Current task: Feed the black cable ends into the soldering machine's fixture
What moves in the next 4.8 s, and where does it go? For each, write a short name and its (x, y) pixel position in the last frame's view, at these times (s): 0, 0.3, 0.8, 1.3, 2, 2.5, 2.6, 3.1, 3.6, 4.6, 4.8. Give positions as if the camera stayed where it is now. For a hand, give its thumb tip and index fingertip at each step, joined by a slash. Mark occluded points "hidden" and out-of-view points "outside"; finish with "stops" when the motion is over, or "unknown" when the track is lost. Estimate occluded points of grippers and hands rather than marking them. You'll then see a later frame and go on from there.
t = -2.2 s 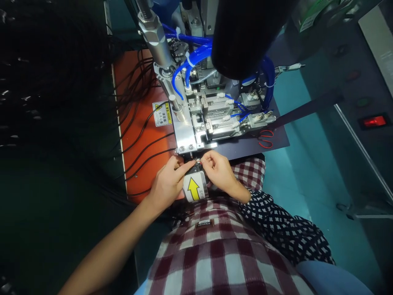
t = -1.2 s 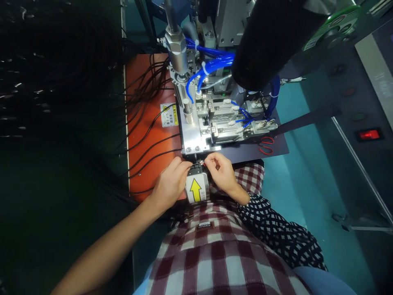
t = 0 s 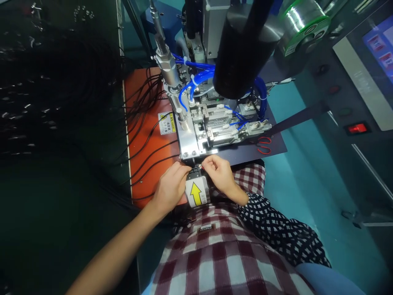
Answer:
black cable: (144, 197) (144, 199) (144, 199) (144, 200) (149, 200) (150, 202) (154, 163) stops
black cable: hidden hidden hidden hidden hidden hidden hidden hidden hidden (174, 194) (145, 207)
left hand: (187, 172)/(192, 172) (186, 173)/(195, 170) (185, 174)/(194, 169) (186, 174)/(192, 171) (190, 177)/(198, 168) (184, 188)/(186, 171) (181, 192)/(178, 174) (176, 190)/(174, 173) (161, 180)/(170, 174) (170, 201)/(171, 193) (194, 197)/(200, 195)
right hand: (204, 163)/(203, 167) (204, 162)/(205, 166) (205, 167)/(205, 170) (204, 164)/(205, 168) (202, 161)/(205, 168) (202, 161)/(204, 167) (202, 162)/(205, 167) (214, 158)/(209, 164) (225, 160)/(223, 164) (197, 195)/(196, 193) (200, 194)/(198, 189)

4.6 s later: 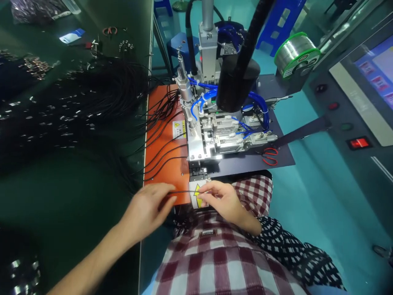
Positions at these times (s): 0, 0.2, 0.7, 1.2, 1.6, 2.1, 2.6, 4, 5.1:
black cable: (179, 192) (155, 198) (156, 194) stops
left hand: (175, 198)/(177, 191) (197, 195)/(202, 195) (203, 189)/(203, 192) (202, 187)/(201, 188) (203, 186)/(201, 189) (197, 189)/(199, 188) (196, 188)/(198, 186) (199, 184)/(198, 186) (200, 186)/(201, 186)
right hand: (200, 195)/(199, 193) (202, 194)/(201, 190) (206, 187)/(207, 191) (209, 183)/(210, 183) (205, 187)/(207, 187) (209, 187)/(207, 190) (211, 188)/(203, 184) (198, 188)/(200, 194) (208, 178)/(210, 185)

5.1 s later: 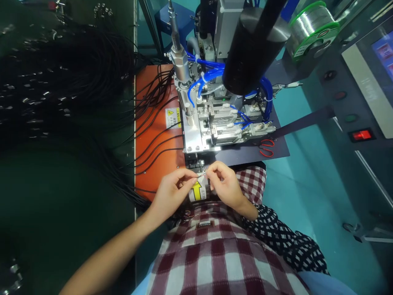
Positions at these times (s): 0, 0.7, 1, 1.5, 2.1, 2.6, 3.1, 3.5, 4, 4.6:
black cable: (147, 191) (150, 184) (150, 183) (150, 184) (149, 183) (150, 183) stops
left hand: (198, 179)/(198, 179) (190, 168)/(197, 165) stops
right hand: (206, 171)/(208, 178) (205, 159)/(207, 165) (205, 159)/(207, 164) (205, 160)/(206, 164) (205, 160)/(206, 164) (205, 161)/(207, 165) (205, 160)/(207, 165) (207, 160)/(208, 165) stops

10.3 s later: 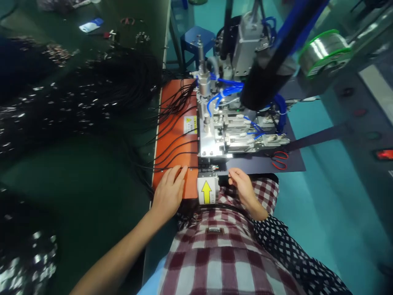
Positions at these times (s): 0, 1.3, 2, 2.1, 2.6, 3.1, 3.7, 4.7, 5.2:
black cable: hidden (160, 195) (166, 193) (166, 194) (165, 192) stops
left hand: (182, 182)/(187, 167) (195, 198)/(199, 193) (211, 190)/(214, 192) (210, 190)/(213, 191) (213, 185)/(213, 187) (211, 187)/(209, 189) (209, 187)/(211, 191) (209, 188)/(210, 189) (211, 184)/(210, 184)
right hand: (229, 170)/(229, 174) (208, 195)/(206, 189) (217, 187)/(218, 187) (216, 186)/(217, 188) (215, 184)/(215, 190) (222, 180)/(220, 183) (222, 187)/(220, 189) (218, 192)/(218, 194) (216, 188)/(216, 190)

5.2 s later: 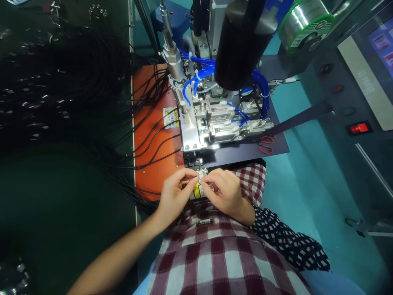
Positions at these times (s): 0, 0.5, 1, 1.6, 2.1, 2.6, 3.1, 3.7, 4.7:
right hand: (205, 181)/(204, 184) (205, 172)/(200, 168) (203, 178)/(203, 183) (201, 182)/(201, 189) (205, 174)/(202, 174) (199, 176)/(201, 179) (202, 174)/(203, 178) (202, 177)/(204, 182) (204, 176)/(207, 181)

